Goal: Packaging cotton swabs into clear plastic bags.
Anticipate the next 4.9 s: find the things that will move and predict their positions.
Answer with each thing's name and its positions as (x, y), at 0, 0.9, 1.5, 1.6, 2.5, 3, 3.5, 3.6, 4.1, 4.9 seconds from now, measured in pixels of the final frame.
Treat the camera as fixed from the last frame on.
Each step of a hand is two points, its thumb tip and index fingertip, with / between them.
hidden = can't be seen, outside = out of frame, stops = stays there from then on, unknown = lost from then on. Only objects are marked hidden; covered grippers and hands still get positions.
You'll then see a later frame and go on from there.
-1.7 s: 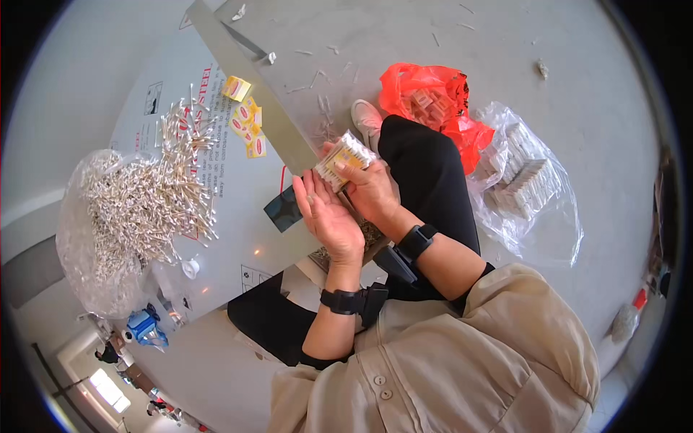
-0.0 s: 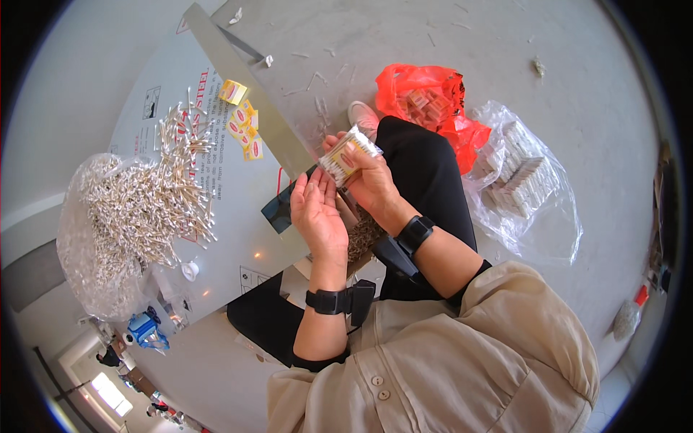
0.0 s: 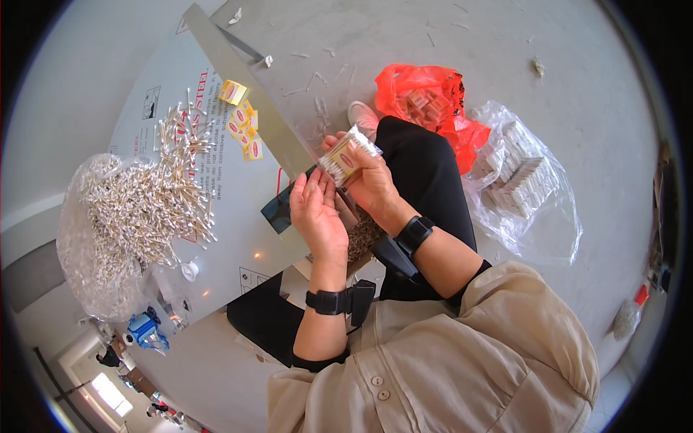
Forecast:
clear packet of cotton swabs with yellow label: (350, 156) (359, 149) (385, 128) (377, 143) (307, 229) (311, 219) (314, 222) (314, 220) (303, 223) (296, 228)
right hand: (346, 146)/(340, 135) (400, 125)/(350, 125) (402, 107)/(385, 103) (391, 119)/(372, 117) (318, 234)/(314, 223) (325, 226)/(324, 219) (322, 226)/(314, 217) (324, 226)/(315, 215) (322, 223)/(315, 222) (309, 227)/(314, 226)

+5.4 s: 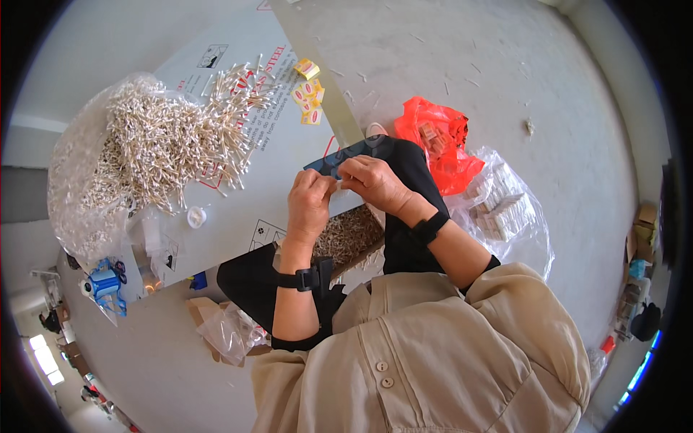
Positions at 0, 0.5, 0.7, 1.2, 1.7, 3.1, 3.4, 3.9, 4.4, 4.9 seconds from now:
clear packet of cotton swabs with yellow label: (338, 185) (330, 194) (332, 192) (331, 190) (333, 190) (330, 191) (329, 189) (328, 188) (322, 193) (330, 187)
left hand: (328, 189)/(329, 185) (330, 197)/(326, 193) (325, 195)/(322, 192) (330, 191)/(326, 191) (331, 194)/(327, 187) (320, 195)/(318, 189) (318, 190)/(315, 188) (315, 192)/(313, 189) stops
right hand: (345, 186)/(349, 180) (341, 193)/(339, 187) (344, 192)/(341, 185) (339, 191)/(341, 187) (344, 187)/(338, 179) (343, 192)/(338, 184) (341, 190)/(341, 184) (340, 186)/(342, 180) (330, 185)/(332, 181) (342, 191)/(331, 171)

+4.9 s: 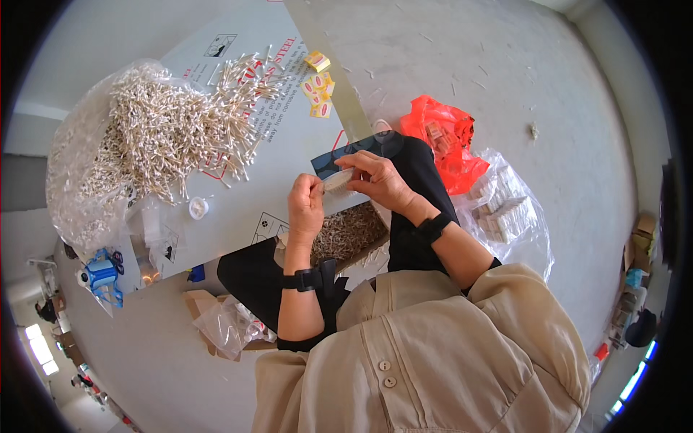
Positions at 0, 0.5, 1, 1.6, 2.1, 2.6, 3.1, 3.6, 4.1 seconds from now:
clear packet of cotton swabs with yellow label: (338, 181) (340, 194) (359, 231) (331, 193) (337, 199) (322, 179) (322, 173) (319, 174) (320, 179)
left hand: (320, 183)/(319, 185) (332, 189)/(327, 181) (337, 209)/(333, 206) (327, 192)/(323, 185) (324, 194)/(322, 192) (327, 204)/(326, 195) (344, 209)/(330, 173) (318, 181)/(301, 180) (321, 177)/(318, 174)
right hand: (350, 186)/(341, 165) (340, 188)/(341, 177) (357, 210)/(355, 201) (340, 195)/(334, 181) (342, 189)/(342, 185) (345, 191)/(347, 191) (344, 194)/(345, 193) (335, 185)/(343, 175) (326, 187)/(330, 185)

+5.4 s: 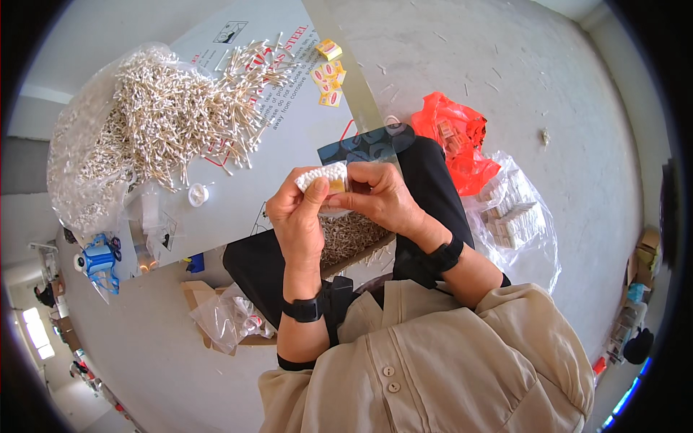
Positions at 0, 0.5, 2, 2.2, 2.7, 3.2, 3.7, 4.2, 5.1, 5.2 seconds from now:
clear packet of cotton swabs with yellow label: (325, 183) (335, 172) (334, 181) (334, 183) (332, 180) (335, 178) (338, 180) (348, 191) (352, 238) (354, 240)
left hand: (325, 178)/(326, 176) (327, 181)/(327, 184) (340, 188)/(331, 176) (344, 188)/(333, 177) (341, 183)/(332, 170) (339, 178)/(334, 169) (338, 180)/(334, 177) (332, 187)/(331, 184) (320, 228)/(319, 226) (321, 230)/(319, 228)
right hand: (331, 202)/(351, 194) (338, 187)/(341, 189) (344, 187)/(340, 174) (344, 186)/(341, 174) (343, 186)/(336, 172) (347, 175)/(342, 170) (351, 176)/(348, 172) (354, 173)/(358, 172) (373, 213)/(377, 208) (380, 214)/(384, 209)

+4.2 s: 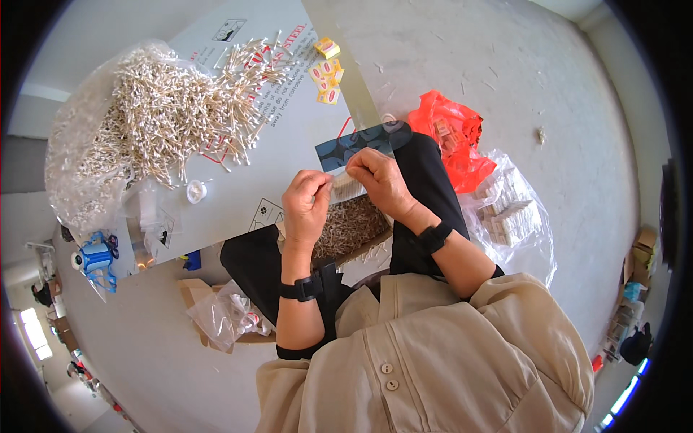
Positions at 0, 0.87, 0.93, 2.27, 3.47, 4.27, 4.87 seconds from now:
clear packet of cotton swabs with yellow label: (344, 187) (349, 233) (351, 235) (349, 232) (331, 185) stops
left hand: (329, 183)/(328, 180) (317, 223)/(316, 221) (318, 226)/(317, 223) (317, 227)/(315, 225) (319, 184)/(317, 176) (313, 189)/(316, 182) (320, 188)/(318, 179)
right hand: (351, 170)/(355, 169) (370, 209)/(374, 204) (376, 209)/(380, 204) (372, 211)/(368, 214) (341, 188)/(343, 181) stops

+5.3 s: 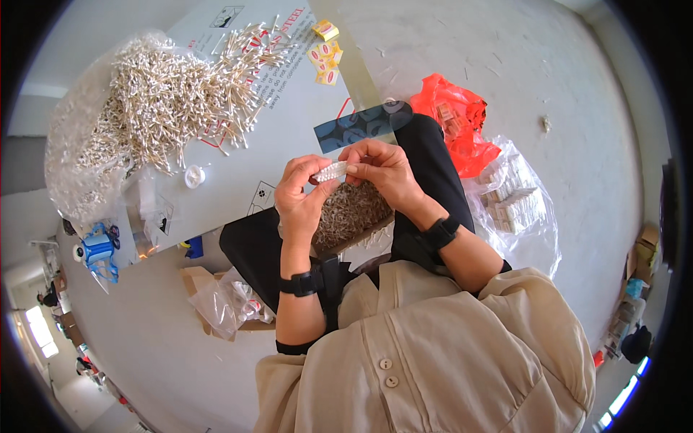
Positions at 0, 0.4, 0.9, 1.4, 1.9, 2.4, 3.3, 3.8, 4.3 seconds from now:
clear packet of cotton swabs with yellow label: (330, 173) (331, 187) (340, 206) (346, 218) (339, 210) (334, 204) (347, 223) (356, 242) (356, 235)
left hand: (337, 182)/(326, 161) (346, 206)/(333, 187) (359, 225)/(345, 209) (360, 231)/(336, 201) (345, 220)/(325, 196) (346, 209)/(331, 183) (349, 215)/(344, 196) (372, 253)/(355, 229) (366, 233)/(351, 220)
right hand: (350, 166)/(351, 164) (365, 202)/(370, 200) (377, 237)/(382, 231) (385, 217)/(384, 216) (371, 203)/(374, 205) (371, 205)/(369, 205) (369, 239)/(375, 221) (375, 251)/(380, 226) (374, 234)/(364, 221)

